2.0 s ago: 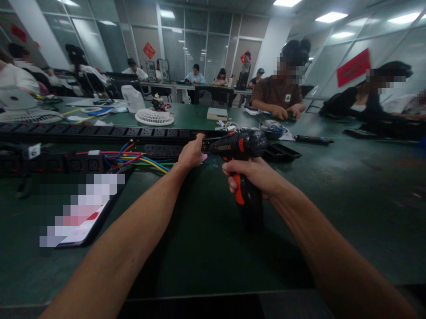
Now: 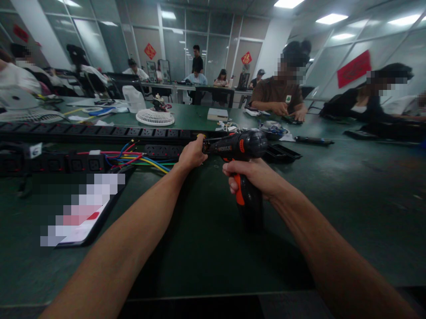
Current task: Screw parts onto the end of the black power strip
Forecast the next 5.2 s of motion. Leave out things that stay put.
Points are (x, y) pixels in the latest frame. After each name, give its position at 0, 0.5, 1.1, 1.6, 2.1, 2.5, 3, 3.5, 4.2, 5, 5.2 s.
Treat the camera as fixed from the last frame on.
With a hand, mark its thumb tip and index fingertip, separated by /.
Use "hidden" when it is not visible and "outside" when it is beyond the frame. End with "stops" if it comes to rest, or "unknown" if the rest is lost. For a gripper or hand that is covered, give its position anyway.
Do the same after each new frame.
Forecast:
right hand: (223, 172)/(229, 171) (224, 173)/(230, 171) (223, 171)/(229, 172) (222, 172)/(229, 172) (223, 172)/(230, 172) (223, 173)/(231, 174) (222, 171)/(230, 172) (222, 170)/(230, 171) (218, 166)/(224, 172) (221, 167)/(216, 164) (224, 167)/(218, 168)

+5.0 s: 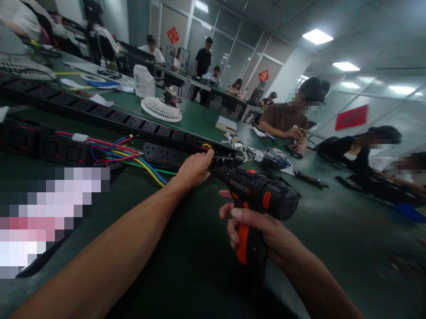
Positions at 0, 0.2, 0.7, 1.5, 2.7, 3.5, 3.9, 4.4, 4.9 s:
right hand: (231, 208)/(221, 193) (234, 209)/(222, 199) (230, 215)/(222, 206) (235, 212)/(231, 208) stops

